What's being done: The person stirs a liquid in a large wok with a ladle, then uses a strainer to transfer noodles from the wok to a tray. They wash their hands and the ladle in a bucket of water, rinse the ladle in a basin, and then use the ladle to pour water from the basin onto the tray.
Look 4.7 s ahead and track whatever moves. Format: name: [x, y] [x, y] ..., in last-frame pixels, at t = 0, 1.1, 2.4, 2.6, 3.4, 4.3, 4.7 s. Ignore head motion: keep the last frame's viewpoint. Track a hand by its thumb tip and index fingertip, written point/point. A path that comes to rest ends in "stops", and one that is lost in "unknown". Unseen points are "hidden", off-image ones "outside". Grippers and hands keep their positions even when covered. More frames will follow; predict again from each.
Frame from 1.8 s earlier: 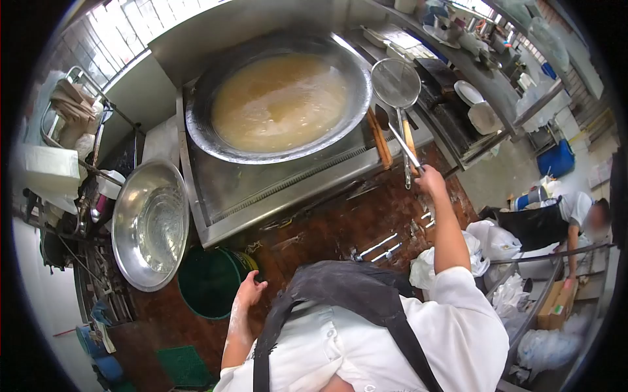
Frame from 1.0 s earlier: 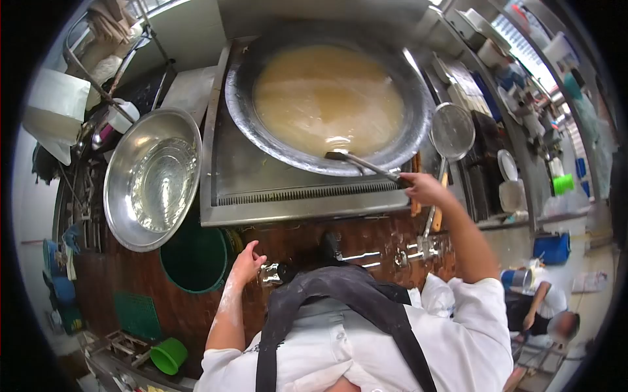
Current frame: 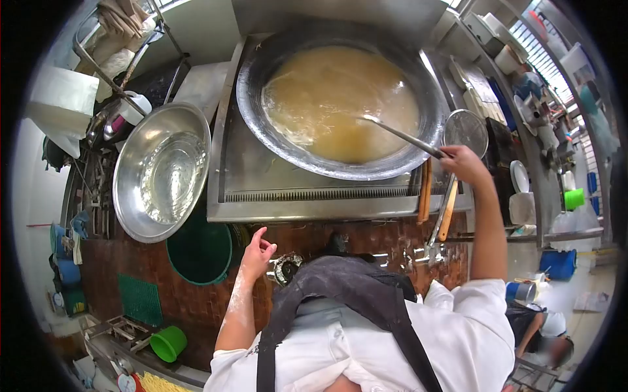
long metal spatula with black grip: [402, 136] [378, 113] [389, 98] [418, 114] [375, 108] [427, 153] [379, 114]
left hand: [275, 247]/[265, 229] [283, 233]/[273, 217] [338, 175]/[320, 146] [331, 177]/[315, 149] [317, 176]/[295, 155] [317, 187]/[299, 160] [312, 179]/[290, 160]
right hand: [444, 162]/[440, 153] [411, 126]/[414, 132] [406, 110]/[408, 116] [447, 139]/[446, 137] [387, 118]/[385, 115] [462, 178]/[458, 165] [392, 125]/[391, 123]

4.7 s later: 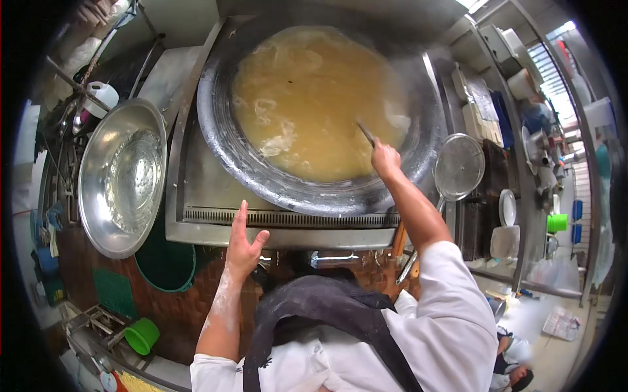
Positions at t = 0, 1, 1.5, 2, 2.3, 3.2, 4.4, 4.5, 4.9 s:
long metal spatula with black grip: [365, 133] [403, 227] [314, 182] [327, 122] [371, 155] [296, 135] [318, 190] [308, 172] [310, 89]
left hand: [268, 232]/[244, 203] [224, 285]/[206, 248] [216, 273]/[195, 242] [239, 258]/[216, 227] [242, 263]/[219, 228] [238, 255]/[216, 216] [240, 258]/[220, 220] [237, 258]/[216, 224] [236, 267]/[211, 236]
right hand: [378, 149]/[377, 145] [445, 274]/[446, 257] [334, 209]/[334, 196] [347, 137]/[351, 143] [415, 200]/[417, 187] [305, 155]/[307, 146] [348, 223]/[350, 208] [326, 200]/[326, 190] [315, 104]/[318, 106]

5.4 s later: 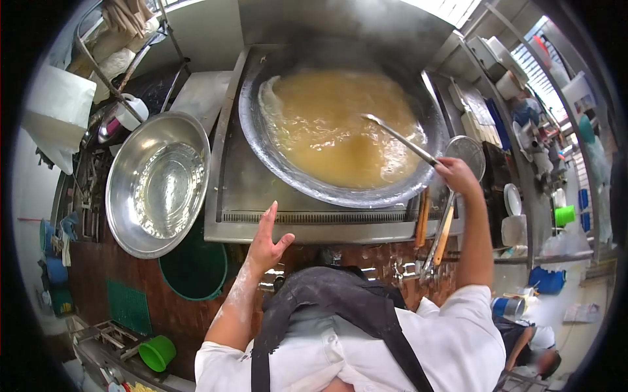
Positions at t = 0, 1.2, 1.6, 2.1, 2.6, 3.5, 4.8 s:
long metal spatula with black grip: [401, 139] [375, 138] [429, 164] [382, 168] [380, 133] [411, 156] [414, 151]
left hand: [294, 236]/[274, 205] [323, 222]/[303, 191] [314, 227]/[296, 196] [306, 217]/[286, 191] [306, 226]/[284, 199] [318, 208]/[297, 183] [321, 207]/[299, 185]
right hand: [437, 166]/[435, 163] [391, 149]/[396, 155] [469, 186]/[467, 179] [402, 192]/[401, 186] [397, 145]/[405, 142] [430, 179]/[432, 177] [422, 168]/[423, 165]

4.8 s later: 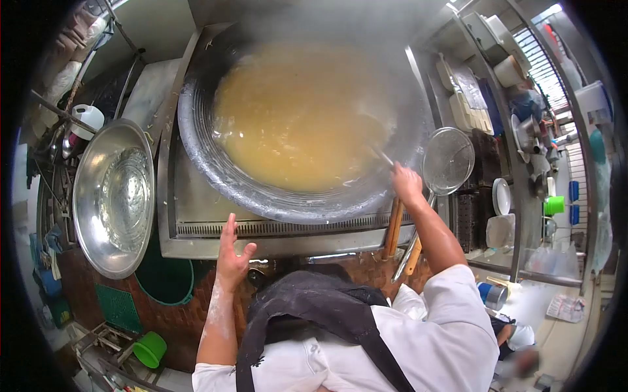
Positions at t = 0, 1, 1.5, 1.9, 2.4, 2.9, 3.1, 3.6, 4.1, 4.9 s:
long metal spatula with black grip: [384, 157] [375, 177] [421, 264] [420, 213] stops
mesh strainer with wooden handle: [437, 190] [437, 190] [437, 190] [437, 190] [437, 193] [440, 194] [464, 195] [493, 213] [485, 213] [433, 105]
wire skimmer with metal handle: [413, 239] [413, 239] [413, 239] [413, 239] [413, 239] [439, 204] [446, 198] [437, 189] [426, 188] [443, 186]
left hand: [257, 244]/[233, 215] [259, 304]/[240, 266] [325, 317]/[324, 284] [391, 262]/[383, 240] [405, 250]/[404, 232] [424, 284]/[425, 276] [427, 280]/[423, 276] [429, 268]/[425, 268] [415, 271]/[402, 266] [388, 270]/[378, 261]
right hand: [394, 173]/[397, 169] [376, 243]/[375, 240] [410, 296]/[409, 297] [413, 254]/[418, 251] [422, 251]/[414, 250] [421, 255]/[421, 255] [438, 259]/[439, 259] [461, 278]/[467, 276] [452, 287]/[457, 283] [449, 164]/[450, 157]

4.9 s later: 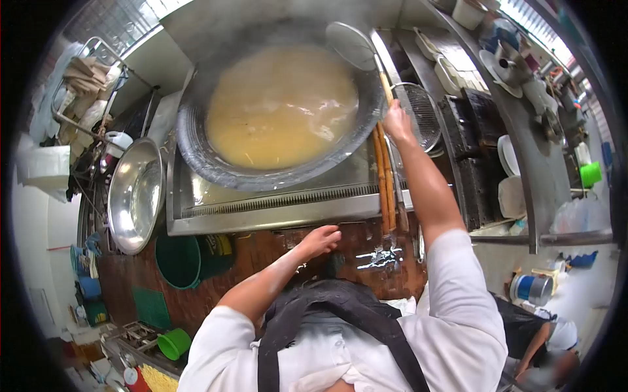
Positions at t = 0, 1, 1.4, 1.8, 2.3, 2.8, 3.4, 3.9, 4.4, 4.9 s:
mesh strainer with wooden handle: [377, 65] [239, 171] [191, 188] [195, 183] [248, 81] [343, 54] [271, 95] [234, 141] [200, 169] [202, 184]
left hand: [339, 233]/[336, 228] [205, 269]/[212, 260] [176, 277]/[182, 269] [173, 277]/[179, 270] [182, 254]/[188, 249] [193, 236]/[198, 235] [192, 224]/[197, 221] [187, 221]/[194, 214] [175, 246]/[182, 236] [175, 261]/[182, 252]
right hand: [392, 111]/[396, 104] [246, 227]/[250, 225] [215, 265]/[217, 251] [235, 253]/[228, 235] [251, 179]/[260, 162] [342, 85]/[347, 82] [279, 121]/[284, 121] [244, 181]/[247, 178] [214, 239]/[221, 228] [242, 250]/[232, 231]

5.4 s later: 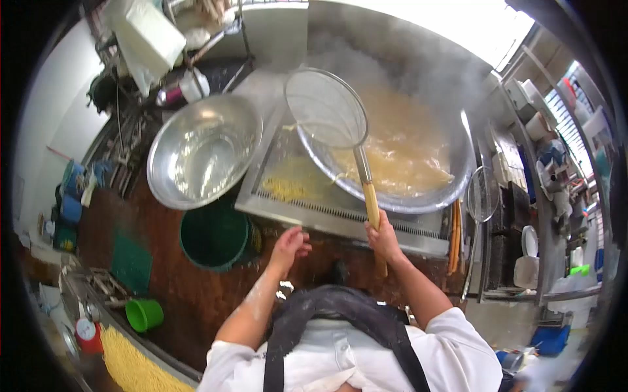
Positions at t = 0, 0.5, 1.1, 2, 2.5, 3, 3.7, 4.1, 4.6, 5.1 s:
mesh strainer with wooden handle: [357, 147] [432, 152] [385, 180] [317, 179] [442, 120] [435, 125] [374, 140] [367, 162] [315, 181] [315, 171]
left hand: [300, 235]/[300, 228] [302, 230]/[304, 226] [308, 237]/[310, 233] [293, 244]/[294, 239] [321, 215]/[321, 212] [311, 217]/[309, 217] [300, 224]/[301, 223] [296, 232]/[299, 227] [286, 263]/[291, 256] [327, 267]/[328, 260]
right hand: [366, 225]/[372, 213] [429, 192]/[434, 189] [394, 229]/[398, 225] [357, 233]/[357, 221] [438, 173]/[443, 167] [434, 147]/[435, 148] [386, 173]/[388, 175] [375, 210]/[380, 207] [351, 244]/[351, 234] [338, 238]/[343, 227]

